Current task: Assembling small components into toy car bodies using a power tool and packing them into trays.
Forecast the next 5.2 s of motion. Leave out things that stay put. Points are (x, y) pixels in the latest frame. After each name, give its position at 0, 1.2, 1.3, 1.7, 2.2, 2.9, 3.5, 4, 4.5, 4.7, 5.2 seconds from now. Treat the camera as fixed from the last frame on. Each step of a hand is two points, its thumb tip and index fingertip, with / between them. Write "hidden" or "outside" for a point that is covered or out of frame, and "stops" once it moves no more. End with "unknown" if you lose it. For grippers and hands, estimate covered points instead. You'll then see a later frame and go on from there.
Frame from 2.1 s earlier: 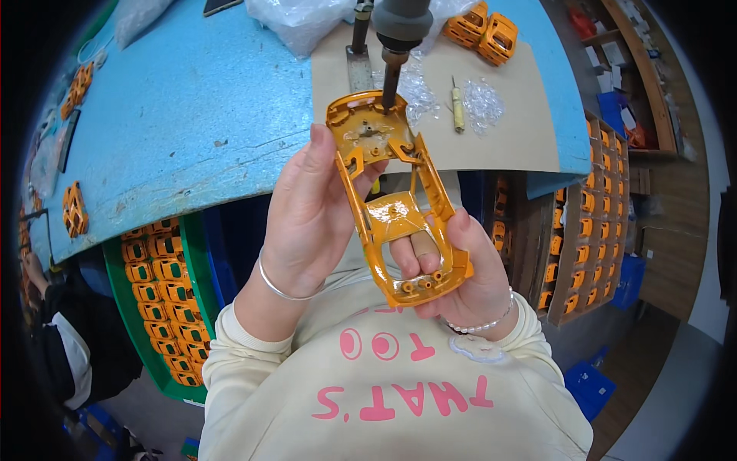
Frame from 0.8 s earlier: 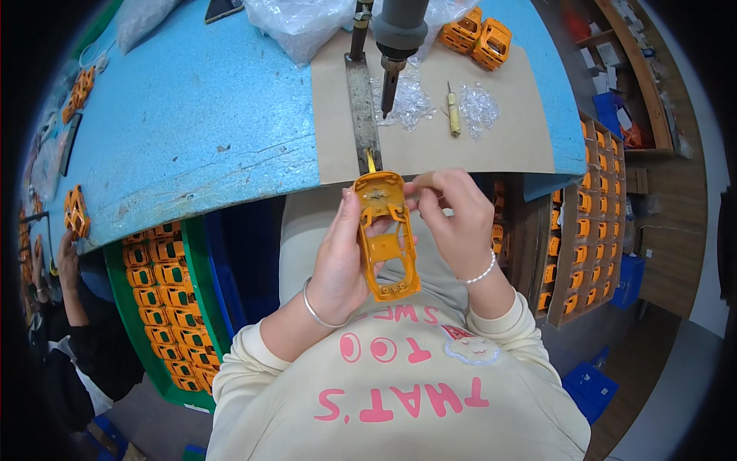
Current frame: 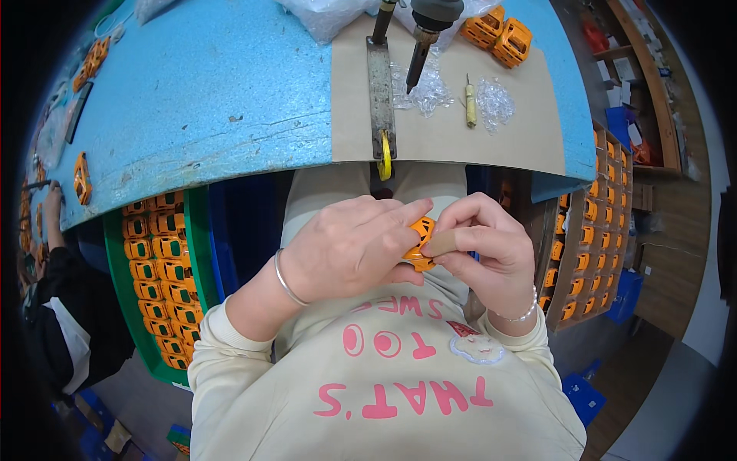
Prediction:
orange toy car body: (417, 243) (407, 172) (422, 168) (445, 174) (431, 172) (95, 142) stops
orange toy car body: (514, 41) (514, 41) (514, 41) (514, 41) (514, 41) (518, 38) (420, 214) (392, 237) (423, 231) (418, 232) (416, 263)
left hand: (416, 280)/(427, 223) (356, 110)/(391, 98) (367, 108)/(400, 89) (389, 126)/(416, 86) (387, 137)/(416, 98) (148, 146)/(141, 127) (363, 173)/(399, 166) (348, 190)/(381, 185) (395, 174)/(420, 183) (392, 178)/(414, 187) (429, 274)/(419, 238)
right hand: (441, 251)/(438, 241) (453, 192)/(415, 220) (478, 185)/(428, 219) (511, 192)/(450, 233) (488, 179)/(435, 206) (511, 61)/(520, 52) (454, 249)/(449, 236) (492, 131)/(498, 129) (457, 186)/(453, 181) (440, 201)/(441, 195) (445, 248)/(445, 236)

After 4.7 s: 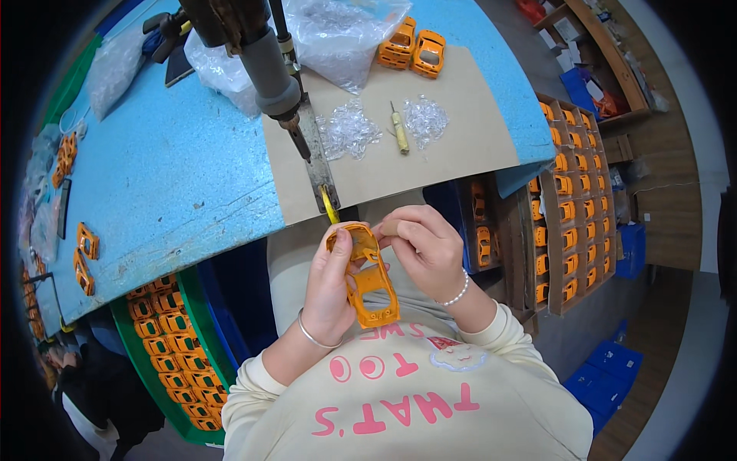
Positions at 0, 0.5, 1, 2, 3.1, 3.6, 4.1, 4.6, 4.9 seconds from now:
orange toy car body: (365, 274) (336, 313) (338, 328) (291, 226) hidden (303, 262) (312, 257) stops
left hand: (338, 228)/(363, 229) (384, 308)/(365, 280) (389, 323)/(370, 299) (260, 174)/(306, 161) unknown
right hand: (390, 235)/(387, 231) (394, 282)/(389, 272) (386, 310)/(381, 302) (379, 212)/(361, 266) (367, 191)/(372, 184) (367, 152)/(374, 147) (369, 150)/(375, 144) (372, 143)/(373, 137) (369, 189)/(368, 185)

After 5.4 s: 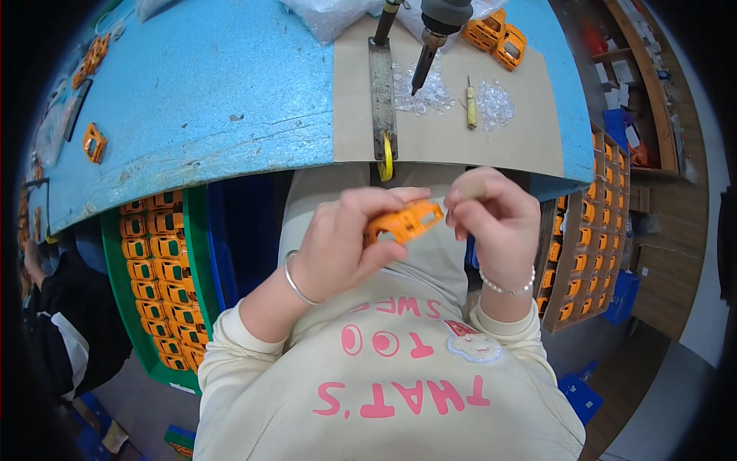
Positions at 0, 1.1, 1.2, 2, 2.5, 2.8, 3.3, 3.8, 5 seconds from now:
orange toy car body: (403, 222) (413, 245) (413, 246) (397, 225) (400, 173) (437, 168) (457, 168) (124, 135) (113, 144)
orange toy car body: (510, 46) (510, 46) (510, 46) (510, 46) (510, 46) (510, 46) (510, 46) (510, 46) (356, 229)
left hand: (398, 247)/(395, 201) (406, 271)/(403, 234) (406, 272)/(404, 234) (400, 245)/(404, 225) (362, 122)/(389, 110) (388, 131)/(415, 87) (410, 150)/(427, 96) (130, 146)/(121, 124) (340, 183)/(373, 170)
right hand: (446, 213)/(449, 197) (432, 254)/(434, 245) (432, 255)/(434, 245) (422, 217)/(427, 212) (431, 202)/(397, 231) (507, 201)/(440, 247) (521, 190)/(468, 233) (513, 95)/(509, 87) (484, 142)/(488, 137)

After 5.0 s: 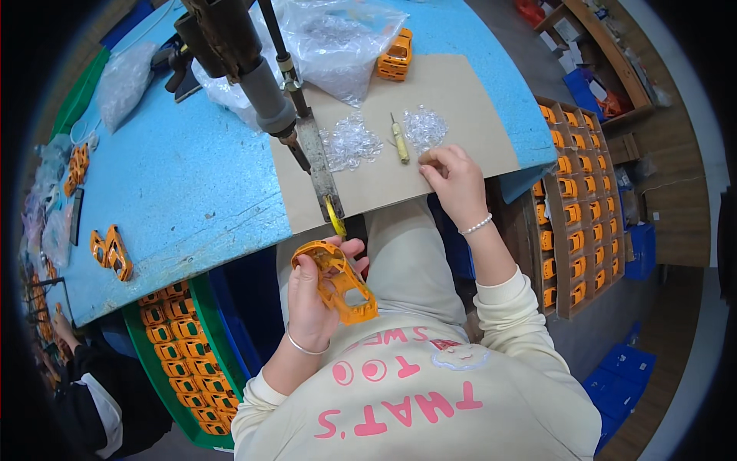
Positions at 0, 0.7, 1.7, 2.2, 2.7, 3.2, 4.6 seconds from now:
orange toy car body: (336, 281) (362, 282) (380, 316) (338, 260) (384, 227) (352, 247) (367, 275)
left hand: (297, 251)/(326, 231) (336, 238)/(357, 240) (390, 323)/(376, 303) (285, 223)/(309, 206) (258, 191)/(313, 173) (275, 218)/(319, 202) (307, 245)/(347, 234)
right hand: (426, 166)/(429, 161) (390, 238)/(387, 236) (384, 307)/(376, 295) (353, 277)/(354, 289) (405, 220)/(376, 288) (370, 241)/(355, 285) (374, 229)/(371, 225)

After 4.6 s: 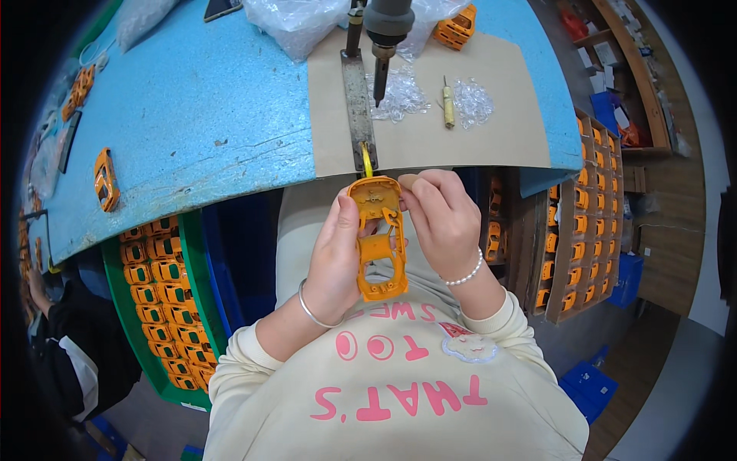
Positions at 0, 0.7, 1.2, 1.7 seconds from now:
orange toy car body: (379, 239) (376, 235) (401, 257) (384, 261)
left hand: (338, 192)/(381, 190) (374, 253)/(380, 224) (398, 292)/(390, 256) (391, 291)/(402, 259)
right hand: (412, 191)/(411, 186) (427, 230)/(428, 214) (423, 272)/(424, 260) (409, 269)/(407, 255)

